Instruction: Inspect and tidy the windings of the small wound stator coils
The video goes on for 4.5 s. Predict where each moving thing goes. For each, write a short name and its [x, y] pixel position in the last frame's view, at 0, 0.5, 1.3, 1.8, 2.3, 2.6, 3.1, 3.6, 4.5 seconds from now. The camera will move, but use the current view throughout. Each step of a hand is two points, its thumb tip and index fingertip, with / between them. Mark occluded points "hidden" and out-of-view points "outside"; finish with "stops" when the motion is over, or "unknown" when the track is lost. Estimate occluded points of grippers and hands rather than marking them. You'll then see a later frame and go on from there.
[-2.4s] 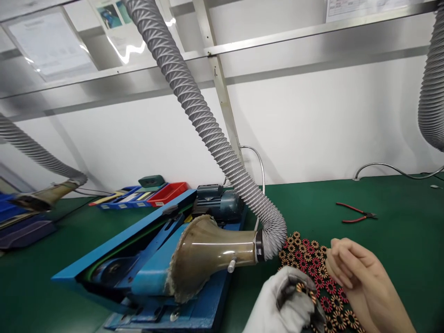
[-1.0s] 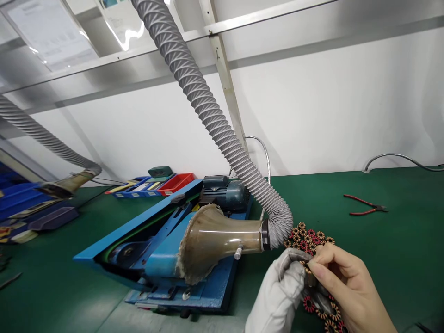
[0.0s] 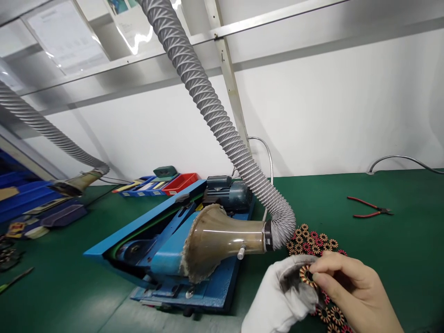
copper-wound stator coil: [308, 276] [294, 266] [312, 274] [312, 275] [315, 278] [319, 282] [317, 278] [315, 276] [303, 276]
left hand: [318, 289]/[316, 261] [293, 275]/[303, 265] [329, 288]/[311, 266] [306, 271]/[314, 267] [311, 274]/[317, 267] [319, 280]/[322, 270] [312, 273]/[320, 266] [309, 271]/[317, 268] [307, 295]/[309, 269]
right hand: [308, 271]/[309, 285] [316, 266]/[327, 284] [320, 263]/[324, 290] [320, 264]/[312, 287] [320, 262]/[317, 283] [326, 266]/[316, 285] [325, 268]/[328, 290] [323, 263]/[323, 289] [316, 281]/[324, 302]

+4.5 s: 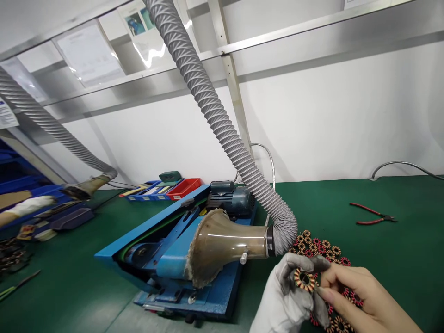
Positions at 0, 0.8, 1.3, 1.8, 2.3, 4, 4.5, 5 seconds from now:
copper-wound stator coil: [304, 279] [319, 289] [319, 284] [318, 281] [315, 279] [302, 276] [320, 294] [318, 296]
left hand: [308, 297]/[310, 272] [337, 309]/[325, 283] [321, 288]/[320, 274] [317, 282]/[321, 273] [315, 279]/[315, 268] [306, 290]/[311, 268] [312, 279]/[317, 281] unknown
right hand: [317, 286]/[325, 308] [338, 260]/[337, 285] [321, 272]/[325, 297] [320, 272]/[321, 289] [317, 269]/[324, 294] [322, 284]/[327, 304] [324, 280]/[315, 298] [312, 281]/[307, 289]

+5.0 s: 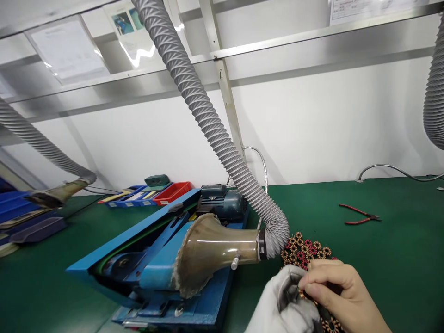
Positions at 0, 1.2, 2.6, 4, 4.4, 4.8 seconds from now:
copper-wound stator coil: [307, 296] [286, 293] [278, 294] [286, 303] [279, 293] [280, 293]
right hand: [301, 282]/[297, 291] [312, 276]/[306, 271] [303, 281]/[294, 285] [310, 268]/[312, 294] [305, 282]/[294, 281] [305, 283]/[294, 282]

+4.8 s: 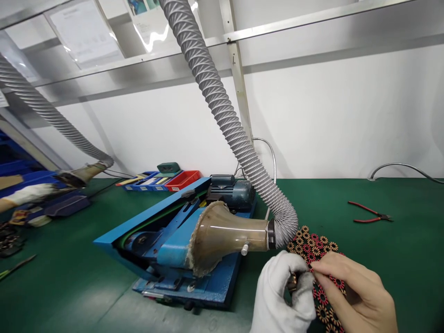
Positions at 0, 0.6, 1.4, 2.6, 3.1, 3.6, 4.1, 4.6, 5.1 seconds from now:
left hand: [294, 275]/[305, 280] [293, 280]/[305, 287] [294, 276]/[305, 287] [294, 280]/[305, 288] [294, 278]/[305, 288] [297, 286]/[309, 292] [291, 278]/[303, 285] [309, 292]/[307, 292] [317, 297]/[311, 293]
right hand: [319, 274]/[310, 272] [321, 278]/[309, 281] [321, 266]/[320, 284] [314, 275]/[310, 281] [326, 266]/[327, 286] [317, 278]/[315, 295] [314, 272]/[312, 276] [315, 279]/[311, 285] [317, 282]/[314, 288]

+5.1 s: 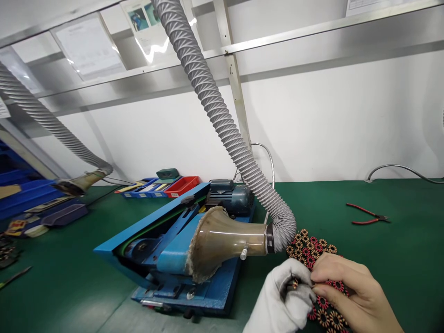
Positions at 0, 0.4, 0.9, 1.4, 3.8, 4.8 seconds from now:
copper-wound stator coil: [293, 284] [301, 302] [290, 281] [298, 289] [300, 296] [319, 302]
left hand: [312, 297]/[307, 294] [299, 288]/[310, 296] [308, 289]/[301, 290] [303, 292]/[310, 297] [317, 305]/[311, 312] [336, 316]/[345, 316]
right hand: [313, 282]/[308, 289] [315, 272]/[323, 301] [311, 282]/[303, 286] [321, 283]/[319, 303] [323, 279]/[325, 304] unknown

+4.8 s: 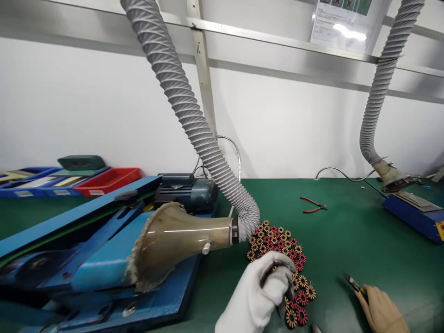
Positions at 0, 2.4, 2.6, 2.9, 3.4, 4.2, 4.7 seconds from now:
copper-wound stator coil: [275, 270] [266, 272] [256, 268] [247, 263] [260, 245] [253, 256] [260, 247]
left hand: [287, 276]/[293, 275] [277, 269]/[271, 261] [268, 267]/[260, 257] [264, 234]/[257, 242] [264, 253]/[254, 249] [251, 252]/[254, 247] [249, 269]/[246, 240]

